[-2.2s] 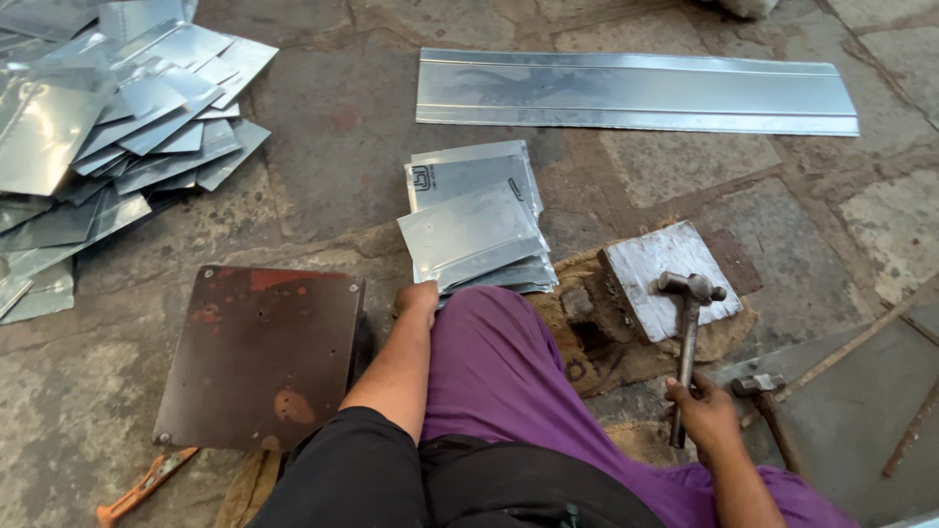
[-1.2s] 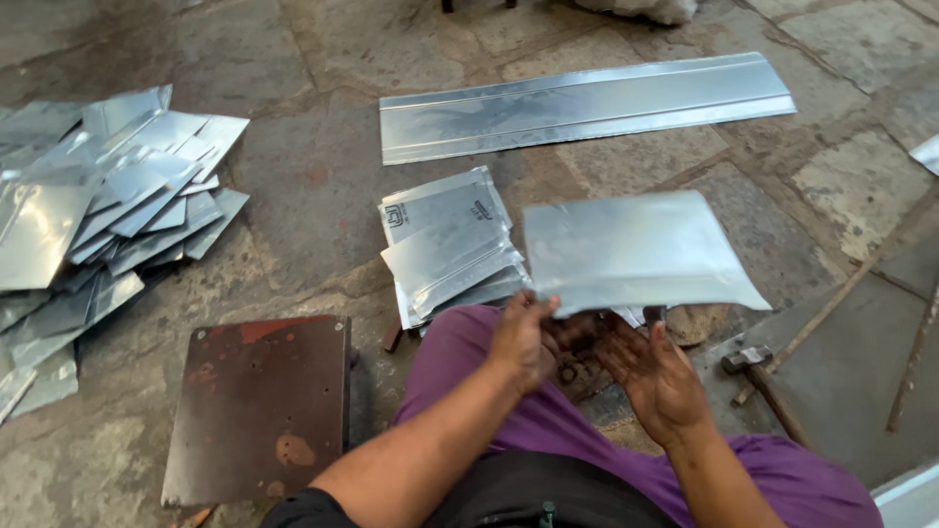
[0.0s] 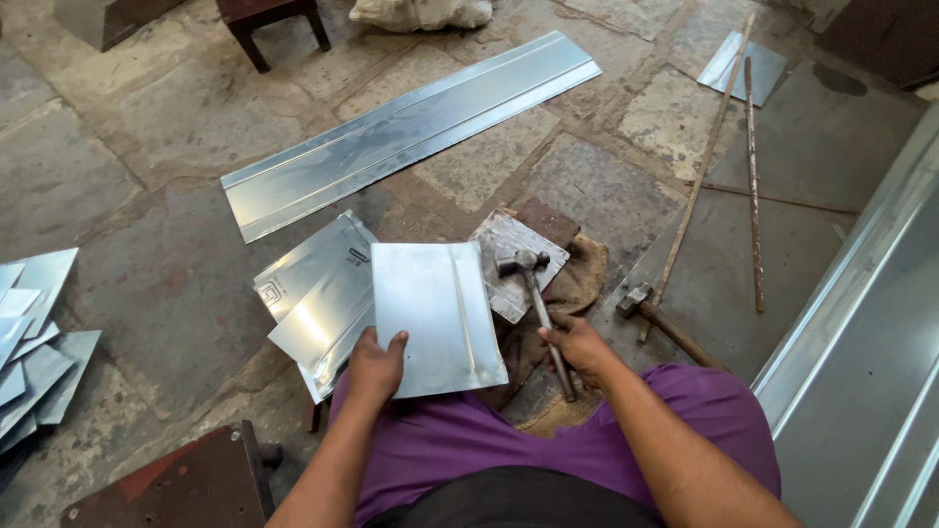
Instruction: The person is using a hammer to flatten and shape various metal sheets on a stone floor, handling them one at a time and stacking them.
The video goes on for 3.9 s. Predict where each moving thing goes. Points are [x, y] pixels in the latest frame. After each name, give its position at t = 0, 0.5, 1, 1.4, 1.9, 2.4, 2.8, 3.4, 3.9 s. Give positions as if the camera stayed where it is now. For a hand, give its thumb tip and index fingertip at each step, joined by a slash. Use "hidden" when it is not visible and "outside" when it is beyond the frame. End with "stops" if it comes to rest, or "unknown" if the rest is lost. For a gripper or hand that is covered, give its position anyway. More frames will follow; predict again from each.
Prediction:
ball-peen hammer with metal handle: [538, 305] [725, 142] [534, 263] [715, 165] [664, 107] [548, 250] [756, 181] [790, 141] [611, 164]
small metal sheet with JSW logo: [436, 317] [457, 306] [460, 308] [462, 310] [464, 300] [465, 299] [469, 300] [464, 297] [460, 293]
left hand: [403, 333]/[388, 334] [432, 324]/[405, 306] [436, 325]/[408, 308] [437, 327]/[399, 292] [440, 317]/[403, 277] [441, 315]/[404, 277] [445, 314]/[409, 276] [437, 310]/[404, 282] [433, 303]/[402, 276]
right hand: [542, 329]/[542, 316] [646, 249]/[665, 225] [548, 301]/[554, 263] [623, 239]/[630, 222] [637, 201]/[658, 169] [555, 283]/[566, 255] [641, 250]/[652, 236] [675, 231]/[689, 200] [612, 231]/[626, 205]

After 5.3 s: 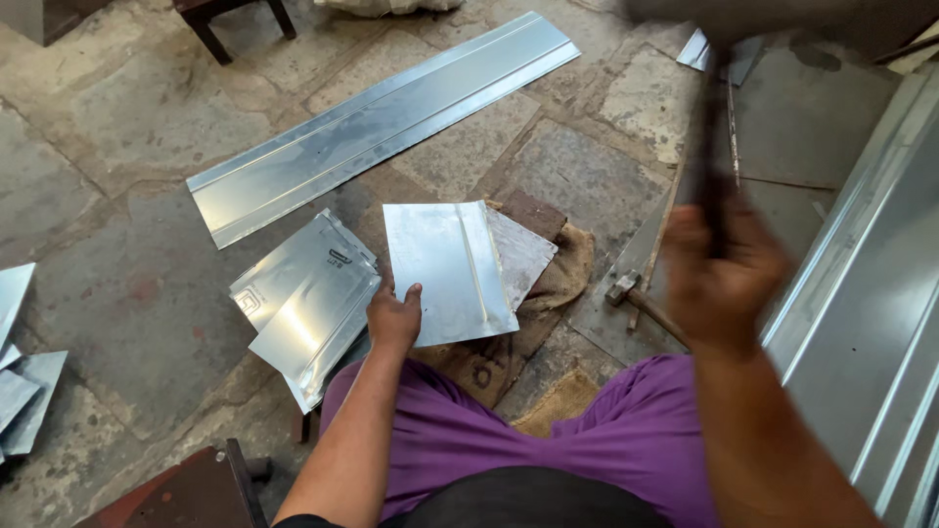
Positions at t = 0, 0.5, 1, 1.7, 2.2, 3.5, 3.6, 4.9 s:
ball-peen hammer with metal handle: [714, 117] [540, 254] [567, 275] [564, 288] [810, 210] [542, 326] [554, 312] [560, 286]
small metal sheet with JSW logo: [448, 273] [444, 269] [443, 268] [441, 267] [442, 270] [438, 270] [438, 269] [452, 310]
left hand: [419, 285]/[391, 261] [410, 286]/[385, 264] [410, 282]/[386, 263] [408, 282]/[384, 259] [407, 283]/[384, 260] [405, 284]/[386, 271] [403, 285]/[385, 280] [406, 307]/[410, 308]
right hand: [673, 228]/[680, 204] [563, 307]/[571, 285] [575, 311]/[576, 306] [577, 315]/[582, 309] [670, 289]/[678, 262] [563, 362]/[570, 340] [573, 357]/[572, 355] [565, 320]/[564, 322]

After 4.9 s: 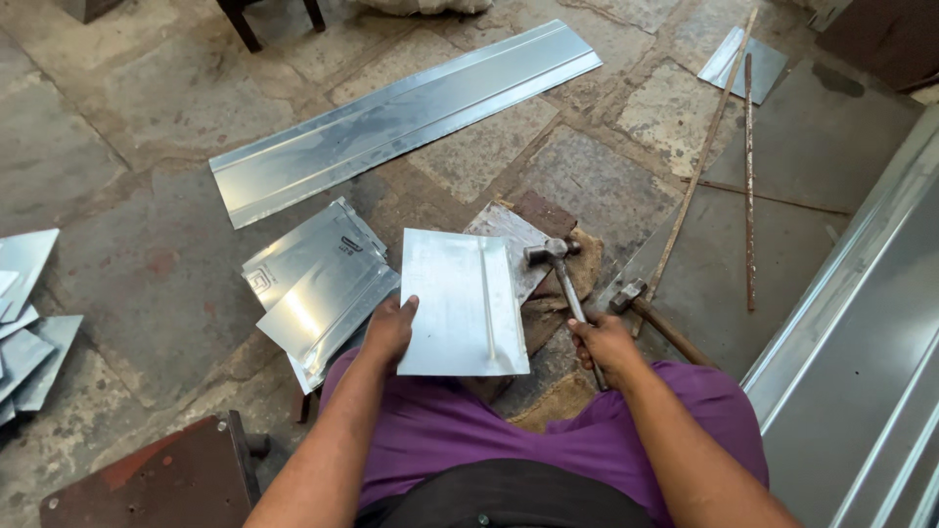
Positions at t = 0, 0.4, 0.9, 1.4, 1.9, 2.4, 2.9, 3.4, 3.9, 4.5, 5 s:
ball-peen hammer with metal handle: [568, 289] [593, 294] [626, 294] [667, 256] [814, 228] [560, 206] [539, 257] [643, 184] [662, 129] [560, 191] [544, 259]
small metal sheet with JSW logo: [461, 304] [509, 189] [465, 259] [471, 286] [477, 301] stops
left hand: [416, 298]/[420, 300] [442, 234]/[441, 226] [408, 272]/[409, 287] [433, 302]/[417, 300] [458, 316]/[421, 308] stops
right hand: [571, 323]/[570, 325] [591, 314]/[589, 319] [613, 311]/[612, 316] [624, 301]/[627, 286] [898, 201]/[844, 219] [569, 251]/[583, 220] [558, 276]/[561, 246] [595, 247]/[607, 228] [625, 215]/[645, 180] [566, 224]/[584, 199] [553, 266]/[566, 242]

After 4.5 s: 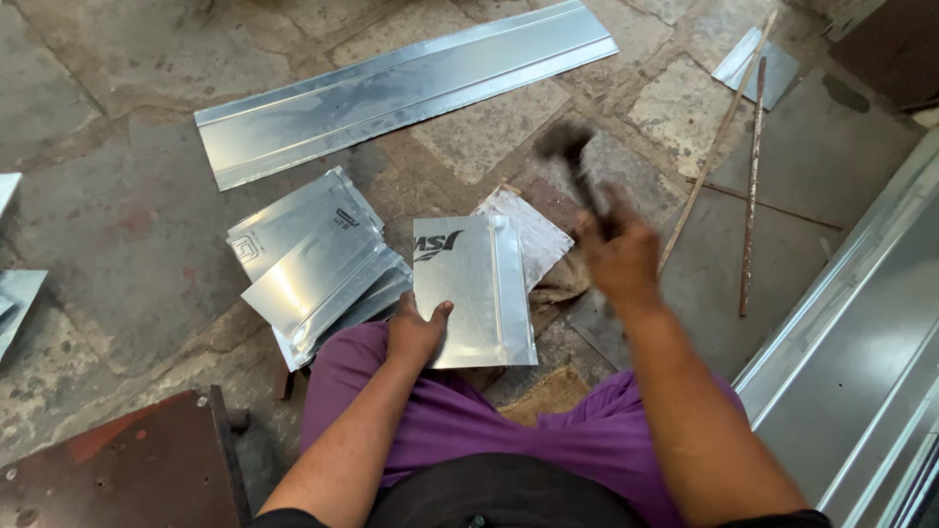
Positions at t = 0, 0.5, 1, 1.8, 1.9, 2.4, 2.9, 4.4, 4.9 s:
ball-peen hammer with metal handle: [581, 183] [553, 253] [669, 231] [554, 268] [575, 244] [609, 264] [803, 178] [637, 255] [760, 161]
left hand: [449, 304]/[418, 295] [448, 303]/[417, 287] [448, 304]/[420, 288] [445, 302]/[416, 287] [442, 301]/[417, 288] [445, 299]/[421, 285] [441, 300]/[410, 276] stops
right hand: [584, 219]/[604, 194] [563, 261]/[578, 237] [626, 248]/[625, 234] [567, 276]/[576, 258] [574, 264]/[583, 247] [597, 268]/[599, 263] [708, 233]/[702, 213] [608, 273]/[611, 254] [700, 230]/[711, 191]

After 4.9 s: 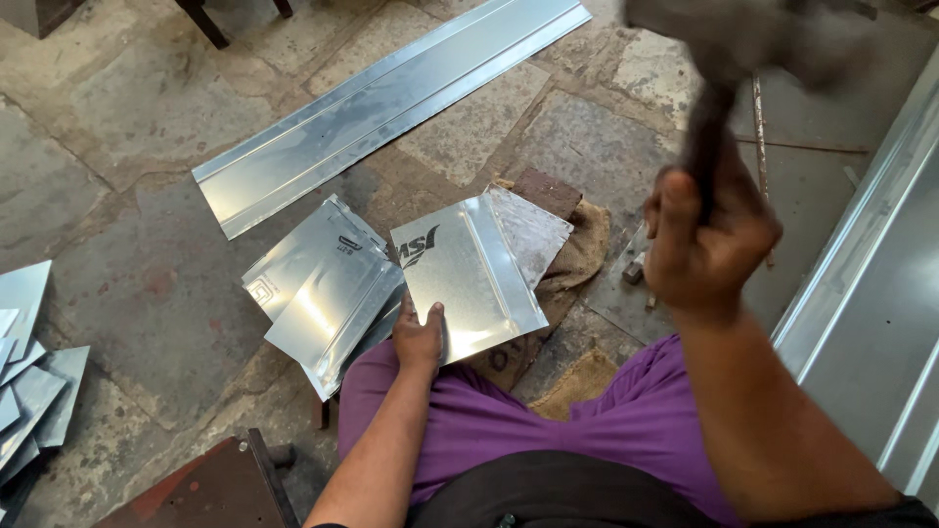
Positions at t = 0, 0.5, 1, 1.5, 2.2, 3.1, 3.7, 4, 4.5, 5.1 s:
ball-peen hammer with metal handle: [710, 117] [576, 182] [546, 260] [617, 244] [594, 254] [549, 252] [534, 274] [634, 134] [555, 236] [532, 269]
small metal sheet with JSW logo: [468, 277] [463, 280] [464, 276] [462, 274] [459, 272] [454, 273] [452, 271] [449, 270] stops
right hand: [662, 201]/[670, 157] [588, 228]/[597, 200] [557, 277]/[560, 254] [593, 263]/[589, 244] [581, 266]/[578, 250] [556, 274]/[564, 254] [549, 288]/[553, 264] [634, 209]/[635, 179] [559, 270]/[569, 248] [546, 288]/[552, 268]

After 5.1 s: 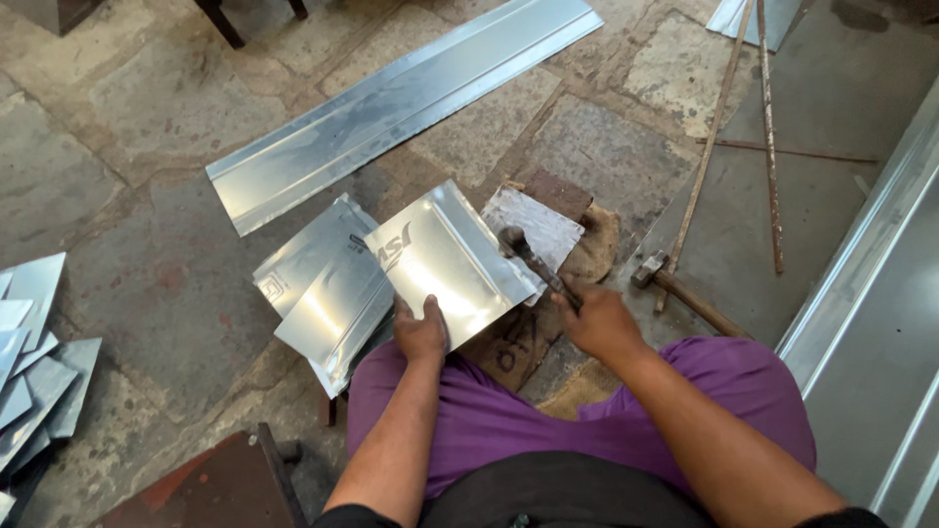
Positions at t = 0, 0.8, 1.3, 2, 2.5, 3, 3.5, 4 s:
ball-peen hammer with metal handle: [538, 268] [570, 230] [546, 288] [548, 292] [699, 216] [617, 197] [551, 278] [564, 297]
right hand: [552, 287]/[558, 268] [580, 262]/[587, 241] [567, 310]/[565, 280] [566, 312]/[563, 280] [641, 269]/[641, 255] [626, 266]/[633, 234] [572, 309]/[574, 284] [578, 321]/[583, 301]

